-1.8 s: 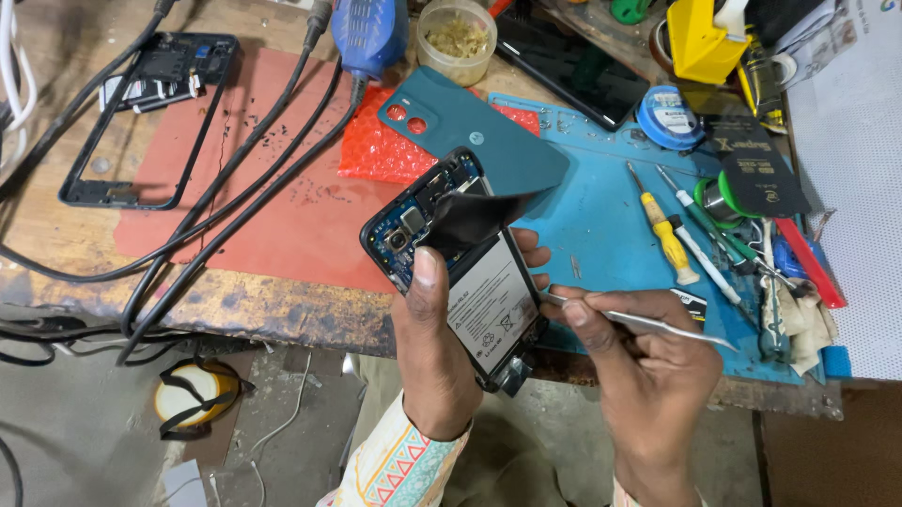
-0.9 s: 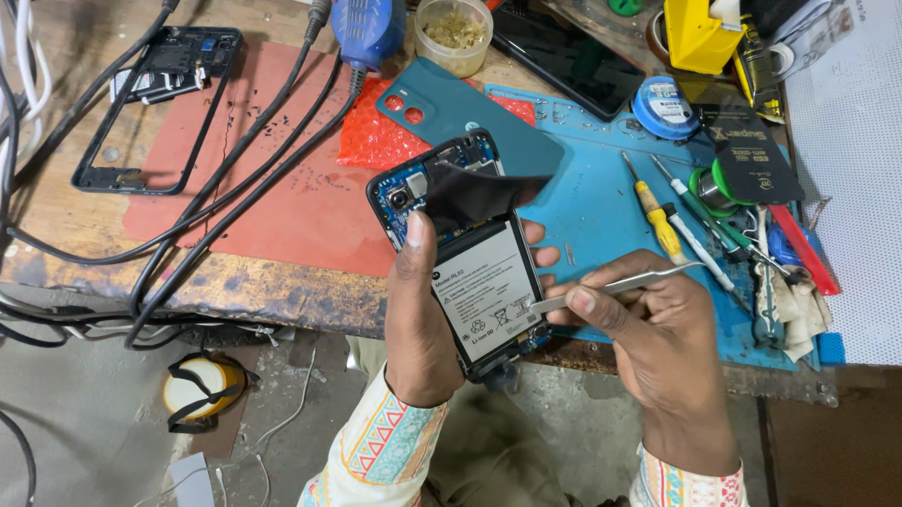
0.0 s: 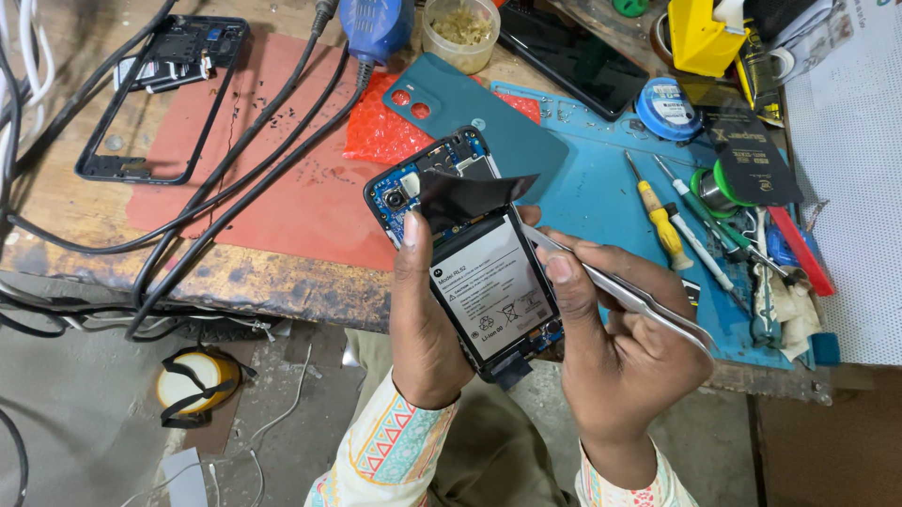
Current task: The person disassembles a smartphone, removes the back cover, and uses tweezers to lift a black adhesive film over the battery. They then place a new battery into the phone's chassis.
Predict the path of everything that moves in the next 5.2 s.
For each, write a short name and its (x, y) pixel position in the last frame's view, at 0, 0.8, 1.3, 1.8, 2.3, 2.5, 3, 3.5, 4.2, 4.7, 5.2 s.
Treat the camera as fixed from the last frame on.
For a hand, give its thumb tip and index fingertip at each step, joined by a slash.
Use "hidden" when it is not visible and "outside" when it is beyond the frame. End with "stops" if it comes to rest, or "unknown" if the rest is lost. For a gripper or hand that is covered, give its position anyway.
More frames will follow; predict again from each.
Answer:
opened smartphone with exposed battery and black film flap: (467, 253) (476, 256) (474, 265) (473, 270) (476, 264) (477, 263) (480, 266) (494, 275) (491, 272) (489, 271) (489, 264)
curved metal tweezers: (620, 289) (653, 264) (646, 224) (634, 216) (642, 275) (634, 297) (605, 324) (656, 293) (664, 257) (659, 241) (664, 267)
left hand: (401, 218)/(521, 208) (424, 235)/(497, 208) (404, 218)/(527, 223) (401, 213)/(530, 219) (455, 217)/(514, 214) (458, 220)/(518, 214) (478, 237)/(521, 224) (494, 236)/(543, 236) (481, 230)/(544, 243) (482, 230)/(542, 238) (479, 232)/(536, 230)
right hand: (559, 263)/(581, 252) (570, 253)/(582, 233) (575, 232)/(581, 215) (580, 228)/(578, 212) (569, 248)/(587, 241) (564, 270)/(589, 259) (553, 274)/(570, 259) (572, 269)/(585, 248) (585, 257)/(590, 239) (589, 257)/(589, 241) (569, 254)/(576, 239)

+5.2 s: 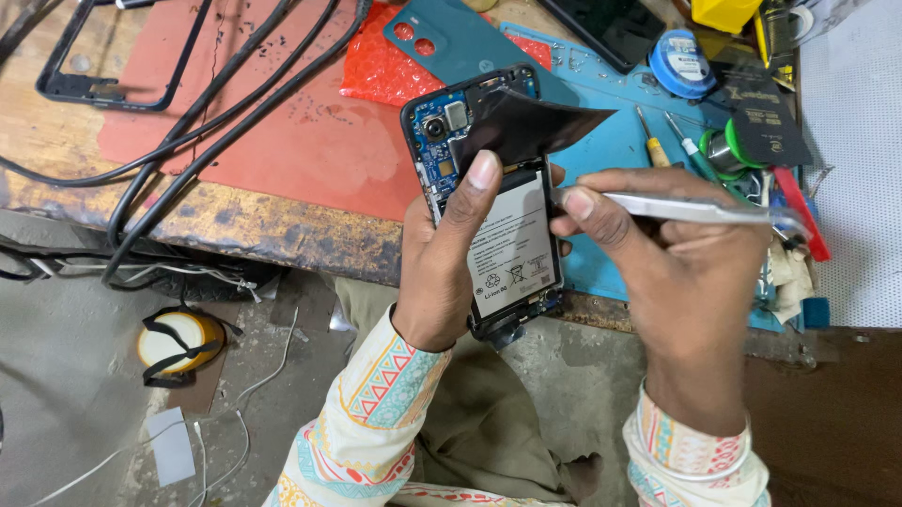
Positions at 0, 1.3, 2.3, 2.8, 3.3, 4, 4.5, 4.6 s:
opened smartphone with exposed battery and black film flap: (490, 204) (476, 206) (500, 216) (490, 213) stops
curved metal tweezers: (679, 210) (654, 286) (676, 275) (692, 241) (685, 227) (671, 216) (673, 272) (678, 264)
left hand: (484, 163)/(542, 172) (431, 171)/(522, 156) (477, 182)/(547, 183) (462, 168)/(543, 187) (451, 170)/(537, 183) (444, 179)/(536, 166) (477, 174)/(532, 174) (471, 172)/(533, 175)
right hand: (578, 194)/(585, 181) (611, 257)/(635, 244) (611, 247)/(627, 232) (631, 235)/(634, 215) (633, 226)/(630, 208) (629, 222)/(623, 221) (585, 246)/(603, 230) (594, 245)/(610, 227)

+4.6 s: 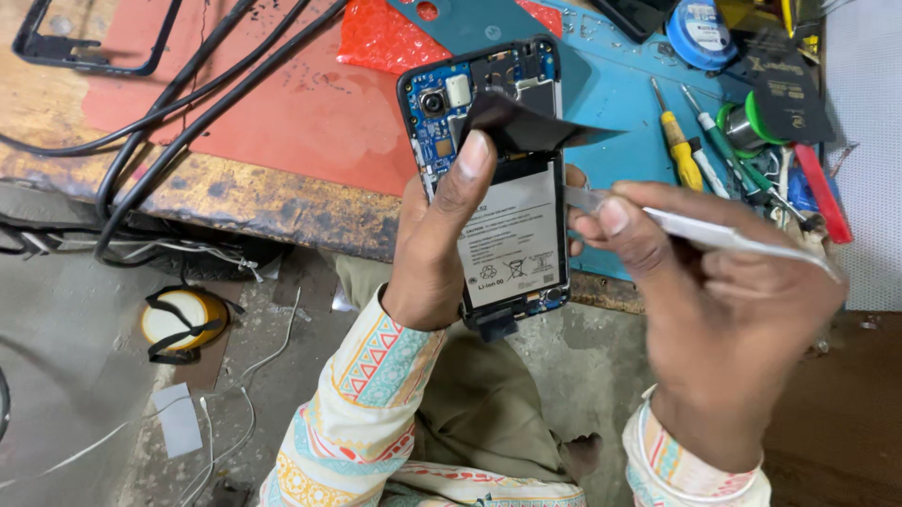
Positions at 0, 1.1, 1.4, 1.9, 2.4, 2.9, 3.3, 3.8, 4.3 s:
opened smartphone with exposed battery and black film flap: (495, 182) (494, 190) (491, 183) (462, 156) (477, 161) (483, 165) (475, 169) (475, 175) (497, 185)
curved metal tweezers: (702, 232) (694, 193) (699, 242) (652, 300) (673, 291) (667, 238) (781, 255) (692, 245) (701, 244)
left hand: (479, 129)/(546, 138) (453, 142)/(550, 122) (460, 137)/(534, 127) (418, 114)/(512, 110) (434, 130)/(520, 119) (418, 128)/(528, 125) (389, 131)/(518, 133) (398, 139)/(519, 138) (543, 213)/(549, 175)
right hand: (610, 212)/(629, 192) (641, 206)/(635, 199) (616, 222)/(630, 203) (596, 253)/(618, 236) (599, 247)/(617, 226) (613, 243)/(614, 225) (755, 245)/(711, 256) (549, 256)/(625, 260) (578, 264)/(640, 268)

